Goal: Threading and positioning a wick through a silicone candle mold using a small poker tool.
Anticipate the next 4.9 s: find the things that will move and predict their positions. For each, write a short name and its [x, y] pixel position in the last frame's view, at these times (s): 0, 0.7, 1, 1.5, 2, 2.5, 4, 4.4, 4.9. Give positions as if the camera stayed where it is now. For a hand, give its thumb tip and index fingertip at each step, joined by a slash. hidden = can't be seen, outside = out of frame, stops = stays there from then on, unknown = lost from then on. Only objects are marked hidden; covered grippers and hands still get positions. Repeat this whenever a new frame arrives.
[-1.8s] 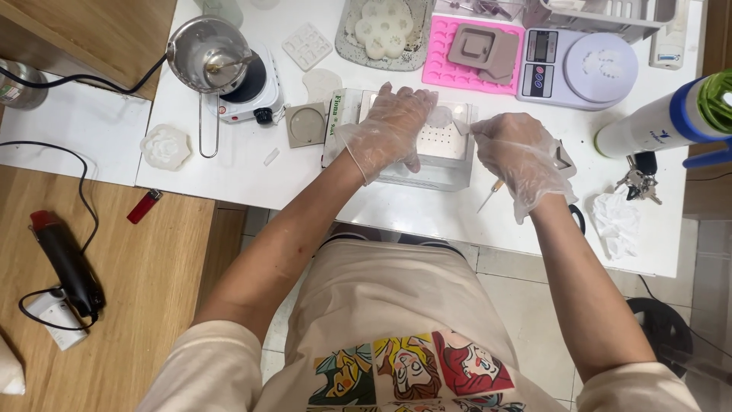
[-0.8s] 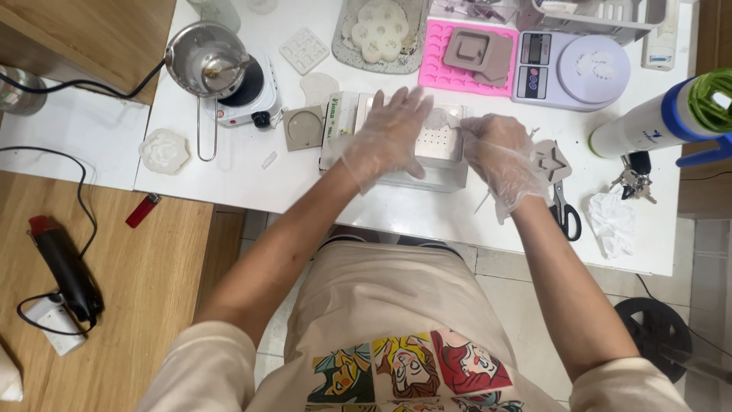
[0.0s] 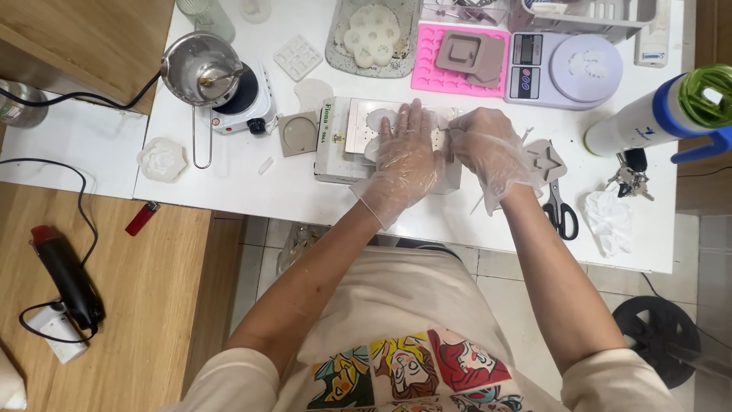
thin translucent wax petal: [435, 119] hidden hidden hidden hidden [428, 116] [423, 116] [416, 115] [415, 109]
left hand: [437, 154]/[423, 111] [446, 155]/[430, 115] [441, 159]/[423, 111] [443, 159]/[425, 113] [445, 158]/[424, 111] [437, 153]/[412, 108] [440, 171]/[418, 114] [429, 162]/[411, 109] [401, 113]/[414, 109]
right hand: [456, 138]/[449, 145] [452, 135]/[447, 137] [453, 136]/[448, 137] [451, 141]/[446, 139] [448, 141]/[442, 142] [446, 135]/[447, 137] [435, 137]/[435, 140] [433, 137]/[429, 130] [434, 132]/[428, 119]

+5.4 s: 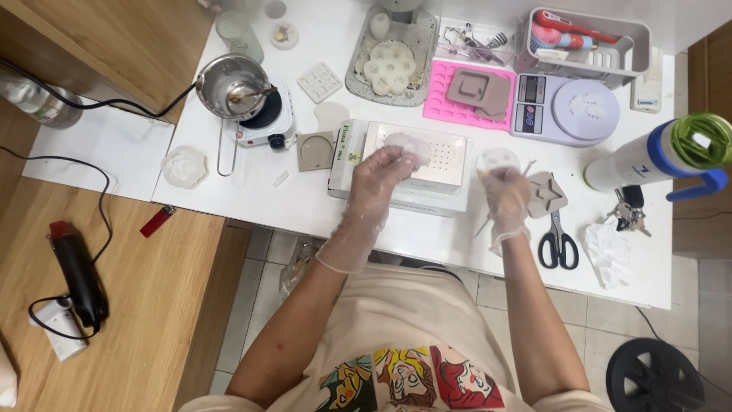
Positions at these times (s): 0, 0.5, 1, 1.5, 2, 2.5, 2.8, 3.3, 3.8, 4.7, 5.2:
thin translucent wax petal: [416, 150] [418, 184] [408, 171] [413, 186] [432, 202] [394, 194] [363, 191] [408, 182] [413, 195] [436, 190] [439, 178]
small rolled white wax bud: [280, 179] [280, 179] [280, 179] [280, 179] [288, 174] [295, 169] [353, 169] [381, 177] [404, 176] [420, 183] [423, 173]
left hand: [412, 159]/[415, 156] [418, 192]/[420, 182] [407, 193]/[402, 179] [314, 188]/[311, 184] [285, 182]/[280, 172] [297, 176]/[296, 169] [340, 183]/[344, 175] [374, 196]/[359, 168] [395, 197]/[384, 175] [414, 204]/[405, 177] [416, 192]/[408, 169]
right hand: [481, 176]/[487, 177] [498, 149]/[484, 156] [429, 182]/[410, 170] [431, 181]/[422, 180] [449, 198]/[441, 197] [409, 192]/[404, 183] [375, 188]/[372, 179] [429, 174]/[421, 165] [424, 187]/[412, 171] [472, 191]/[451, 153] [436, 202]/[429, 176]

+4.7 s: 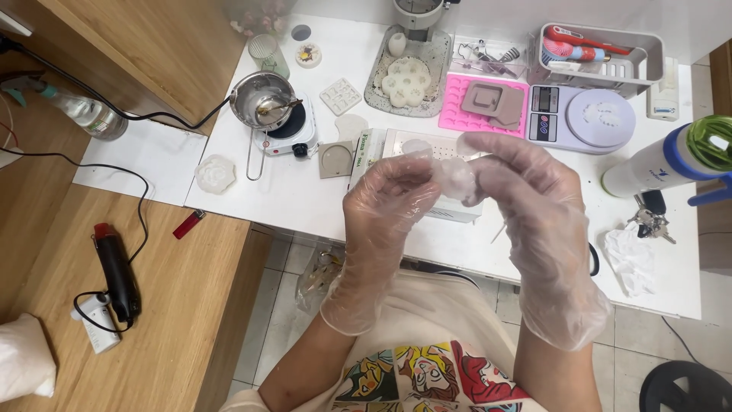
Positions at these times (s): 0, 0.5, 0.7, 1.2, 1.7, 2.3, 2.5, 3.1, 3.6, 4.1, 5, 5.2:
thin translucent wax petal: [455, 177] [458, 165] [454, 159] [458, 155] [475, 160] [473, 168] [476, 180] [459, 188] [456, 208] [452, 224] hidden hidden
small rolled white wax bud: [440, 172] [444, 161] [446, 156] [454, 155] [473, 161] [473, 169] [475, 180] [458, 188] [455, 208] [450, 223] [343, 183] [311, 191]
left hand: [435, 191]/[426, 168] [437, 179]/[429, 159] [439, 179]/[432, 165] [449, 186]/[446, 167] [482, 199]/[447, 157] [464, 189]/[451, 159] [473, 199]/[459, 154] [466, 216]/[457, 189] [471, 251]/[483, 207] [472, 254]/[471, 223] [350, 191]/[346, 181] [321, 198]/[314, 190]
right hand: [488, 175]/[468, 144] [456, 186]/[448, 163] [456, 186]/[450, 159] [468, 180]/[459, 153] [477, 178]/[460, 160] [484, 187]/[464, 162] [481, 194]/[458, 183] [473, 195]/[434, 183] [461, 211]/[440, 201] [459, 222]/[422, 206] [547, 182]/[538, 174] [524, 198]/[520, 199]

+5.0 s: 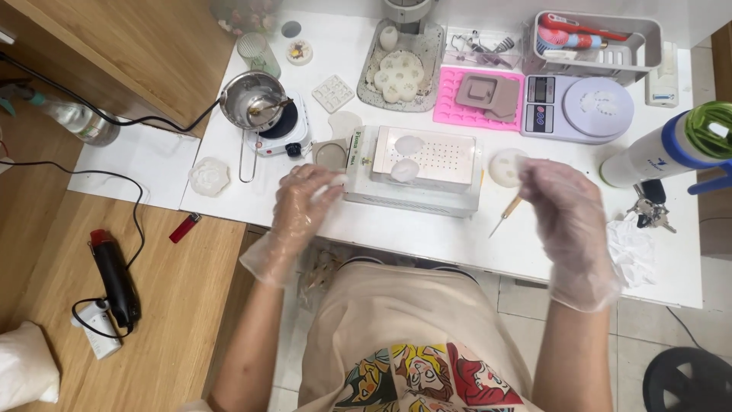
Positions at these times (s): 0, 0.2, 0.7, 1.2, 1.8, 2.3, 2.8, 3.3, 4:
wooden-handled needle poker: [507, 213] [507, 213] [493, 179] [483, 190] [503, 179] [513, 184] [533, 69] [497, 97] [445, 88]
small rolled white wax bud: [337, 180] [308, 188] [310, 193] stops
left hand: [343, 188]/[340, 178] [318, 194]/[310, 187] [311, 199]/[311, 186] [294, 168]/[281, 167] [292, 156]/[286, 163] [343, 163]/[339, 156] [424, 179]/[401, 124] [419, 192]/[395, 125] [417, 181]/[392, 126]
right hand: [544, 174]/[535, 166] [523, 191]/[519, 192] [486, 200]/[499, 215] [498, 208]/[512, 222] [503, 212]/[510, 227] [504, 215]/[510, 227] [501, 144]/[498, 141] [493, 142]/[492, 144] [473, 112]/[471, 121]

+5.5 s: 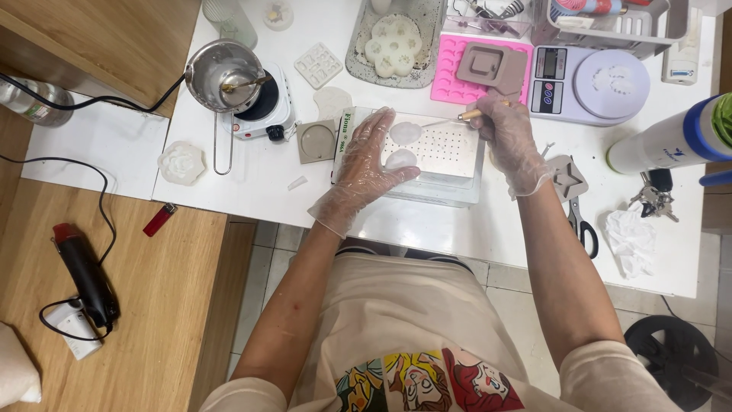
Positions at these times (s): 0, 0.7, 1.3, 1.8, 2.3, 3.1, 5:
wooden-handled needle poker: [464, 117] [463, 119] [462, 118] [462, 118] [461, 116] [461, 120] [461, 147]
right hand: [481, 100]/[476, 110] [477, 104]/[473, 114] [478, 100]/[475, 109] [478, 102]/[474, 110] [478, 100]/[473, 113] [477, 103]/[472, 114] [478, 136]/[473, 145]

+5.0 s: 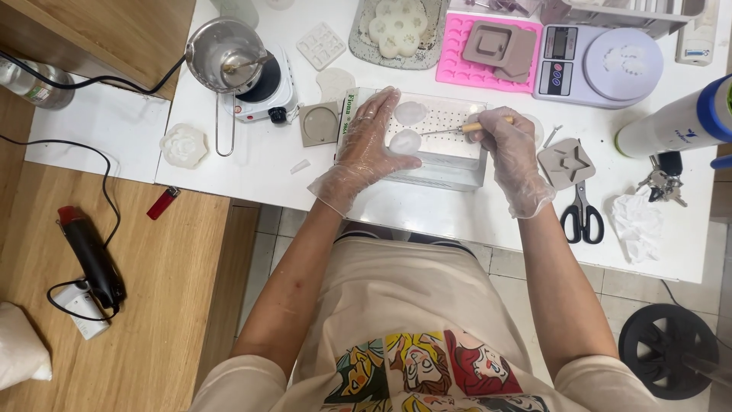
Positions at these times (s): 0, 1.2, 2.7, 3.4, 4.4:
wooden-handled needle poker: [467, 128] [467, 132] [543, 165] [529, 175] hidden
left hand: [417, 169]/[394, 91] [417, 168]/[395, 90] [420, 168]/[395, 89] [426, 156]/[388, 92] [428, 158]/[389, 95]
right hand: [484, 115]/[479, 125] [483, 118]/[477, 128] [542, 168]/[549, 172] [492, 152]/[493, 152] [460, 159]/[460, 159]

